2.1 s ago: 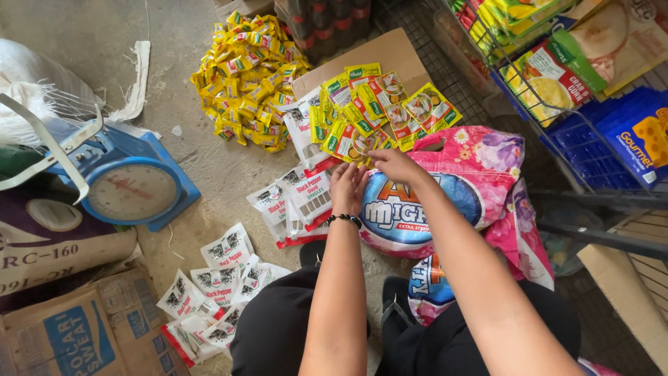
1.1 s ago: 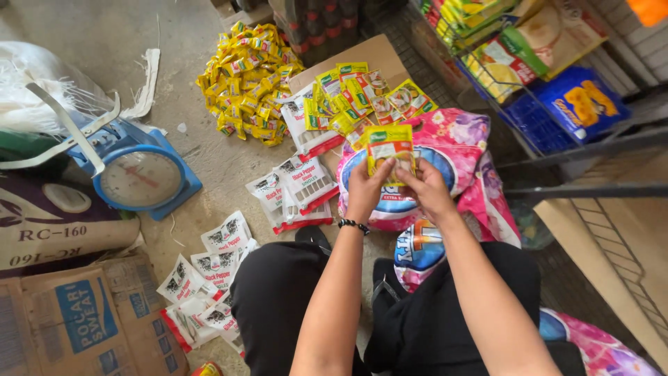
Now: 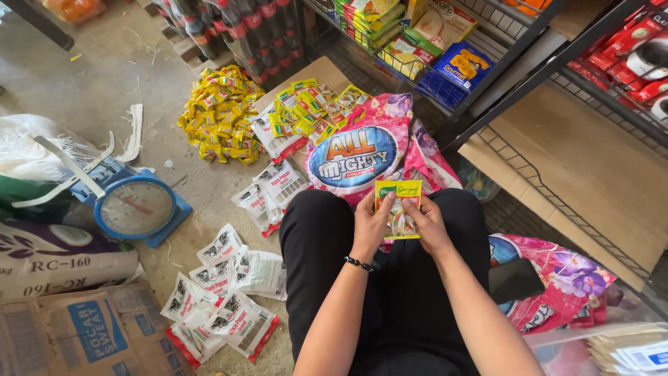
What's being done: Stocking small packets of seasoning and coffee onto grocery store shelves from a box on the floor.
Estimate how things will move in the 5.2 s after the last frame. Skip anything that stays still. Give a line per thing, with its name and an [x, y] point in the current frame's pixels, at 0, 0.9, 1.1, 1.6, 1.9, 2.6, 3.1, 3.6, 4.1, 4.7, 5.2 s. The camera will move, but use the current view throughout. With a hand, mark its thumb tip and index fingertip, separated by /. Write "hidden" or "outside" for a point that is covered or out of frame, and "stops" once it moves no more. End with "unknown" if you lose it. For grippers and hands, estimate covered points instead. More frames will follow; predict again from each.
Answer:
yellow Knorr Sinigang seasoning packet: [398, 209] [398, 215] [405, 204] [387, 187] [396, 177] [398, 177] [419, 197] [504, 204] outside outside outside
left hand: [392, 193]/[395, 188] [373, 185]/[391, 190] [397, 199]/[396, 201] [385, 193]/[385, 188] [383, 196]/[383, 195] [385, 195]/[386, 199] [401, 194]/[402, 198] [477, 203]/[473, 197] [615, 263]/[640, 237] outside outside
right hand: [404, 202]/[398, 196] [412, 196]/[400, 200] [422, 189]/[408, 191] [399, 204]/[392, 198] [403, 200]/[399, 192] [413, 195]/[410, 194] [427, 204]/[420, 205] [504, 237]/[528, 213] [632, 275]/outside outside outside

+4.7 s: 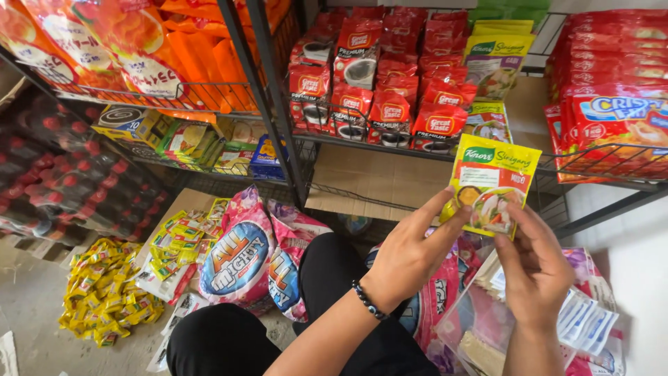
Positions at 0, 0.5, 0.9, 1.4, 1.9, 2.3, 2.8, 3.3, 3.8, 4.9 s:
yellow Knorr Sinigang seasoning packet: [488, 186] [540, 140] [538, 101] [510, 114] [492, 118] [494, 116] [495, 118] [467, 137] hidden hidden
left hand: [446, 240]/[469, 209] [486, 195]/[514, 160] [488, 149]/[515, 116] [481, 137]/[484, 129] [471, 135]/[466, 138] [474, 136]/[467, 142] [480, 155]/[483, 146] [356, 237]/[363, 215] [235, 312]/[229, 302] [169, 276]/[171, 275]
right hand: [499, 237]/[515, 207] [549, 197]/[565, 159] [565, 134]/[565, 106] [540, 131]/[525, 113] [515, 135]/[499, 125] [525, 144]/[495, 130] [526, 147]/[504, 134] [442, 191]/[438, 179] [269, 302]/[263, 292] [183, 243]/[181, 242]

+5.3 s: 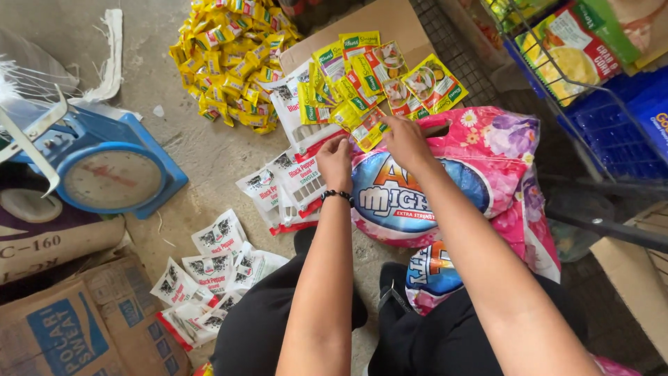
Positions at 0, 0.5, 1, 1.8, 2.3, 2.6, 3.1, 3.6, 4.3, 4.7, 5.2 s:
yellow Knorr Sinigang seasoning packet: [371, 129] [370, 130] [354, 142] [452, 317] [494, 317] [493, 317] [492, 327] [492, 336] [488, 332] [481, 324] [498, 311]
left hand: [345, 138]/[346, 136] [361, 130]/[358, 137] [354, 142]/[355, 153] [439, 319]/[436, 292] [495, 344]/[488, 313] [497, 332]/[489, 307] [494, 320]/[491, 298] [492, 314]/[491, 298] [488, 307]/[487, 292] [477, 301]/[479, 285] [485, 316]/[488, 288]
right hand: [386, 133]/[383, 117] [372, 145]/[366, 130] [377, 161]/[369, 141] [475, 279]/[478, 270] [516, 313]/[516, 313] [524, 321]/[523, 319] [520, 321]/[520, 319] [519, 319]/[518, 311] [513, 320]/[513, 309] [502, 327]/[500, 319] [516, 326]/[514, 320]

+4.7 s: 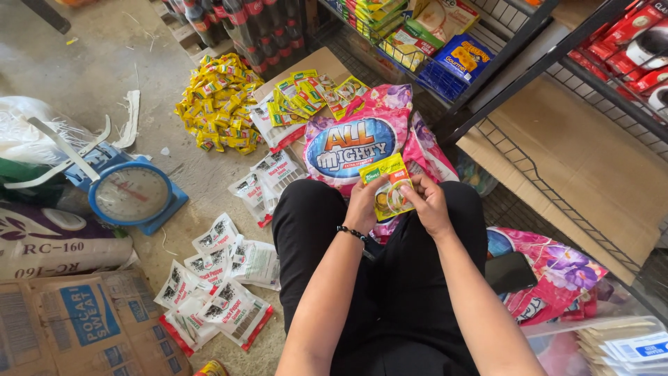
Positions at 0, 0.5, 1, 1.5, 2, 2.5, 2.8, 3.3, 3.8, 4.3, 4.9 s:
yellow Knorr Sinigang seasoning packet: [389, 187] [395, 173] [393, 169] [394, 167] [402, 164] [463, 193] [526, 204] outside outside outside outside
left hand: [385, 176]/[387, 170] [394, 186]/[394, 173] [397, 185]/[394, 178] [392, 184]/[391, 181] [393, 180]/[395, 178] [451, 194]/[454, 192] [510, 205]/[510, 199] [641, 259]/[655, 236] outside outside outside
right hand: [404, 187]/[403, 184] [409, 180]/[408, 179] [410, 180]/[411, 180] [410, 179]/[413, 180] [418, 180]/[422, 175] [475, 203]/[472, 205] [544, 229]/[564, 210] outside outside outside outside

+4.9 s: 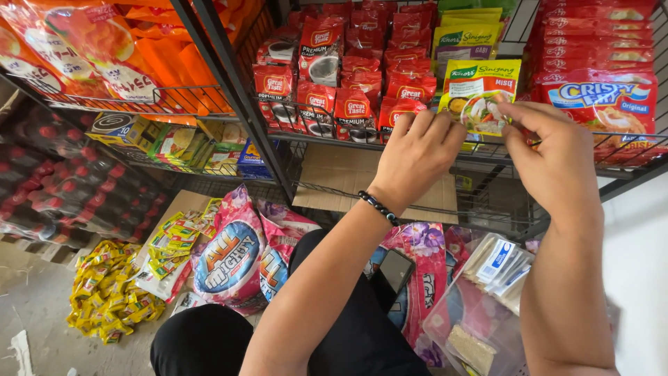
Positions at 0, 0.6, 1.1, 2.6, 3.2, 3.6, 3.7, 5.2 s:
yellow Knorr Sinigang seasoning packet: [479, 98] [466, 109] [463, 111] hidden hidden hidden hidden hidden
yellow Knorr Sinigang seasoning packet: [212, 210] [212, 210] [212, 210] [212, 210] [212, 210] [212, 210] [212, 210] [195, 205]
left hand: [449, 140]/[452, 130] [448, 136]/[447, 133] [449, 143]/[442, 139] [193, 325]/[180, 312] [156, 285]/[153, 285] [155, 282]/[153, 283] [157, 280]/[154, 282] [200, 218]/[185, 211]
right hand: [507, 128]/[504, 102] [492, 129]/[481, 117] [500, 141]/[481, 129] [229, 287]/[220, 277] [171, 255]/[168, 249] [173, 251]/[175, 249] [177, 247]/[179, 246] [211, 200]/[210, 195]

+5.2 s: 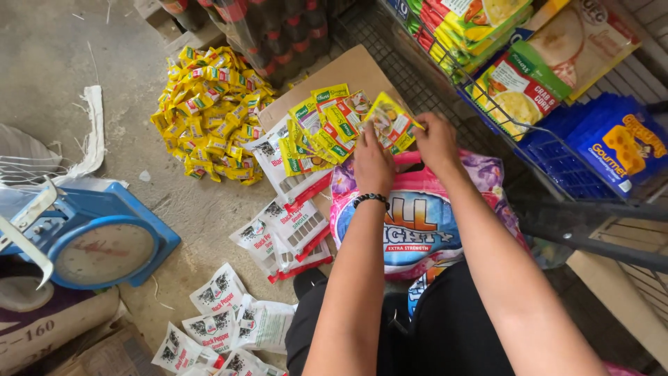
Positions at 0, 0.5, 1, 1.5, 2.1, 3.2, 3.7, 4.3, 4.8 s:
yellow Knorr Sinigang seasoning packet: [391, 123] [399, 156] [471, 289] outside outside outside outside outside outside
left hand: [385, 148]/[372, 122] [375, 160]/[375, 153] [470, 317]/[460, 281] outside outside outside outside outside outside
right hand: [414, 129]/[417, 120] [405, 155]/[417, 137] [494, 295]/[484, 289] outside outside outside outside outside outside

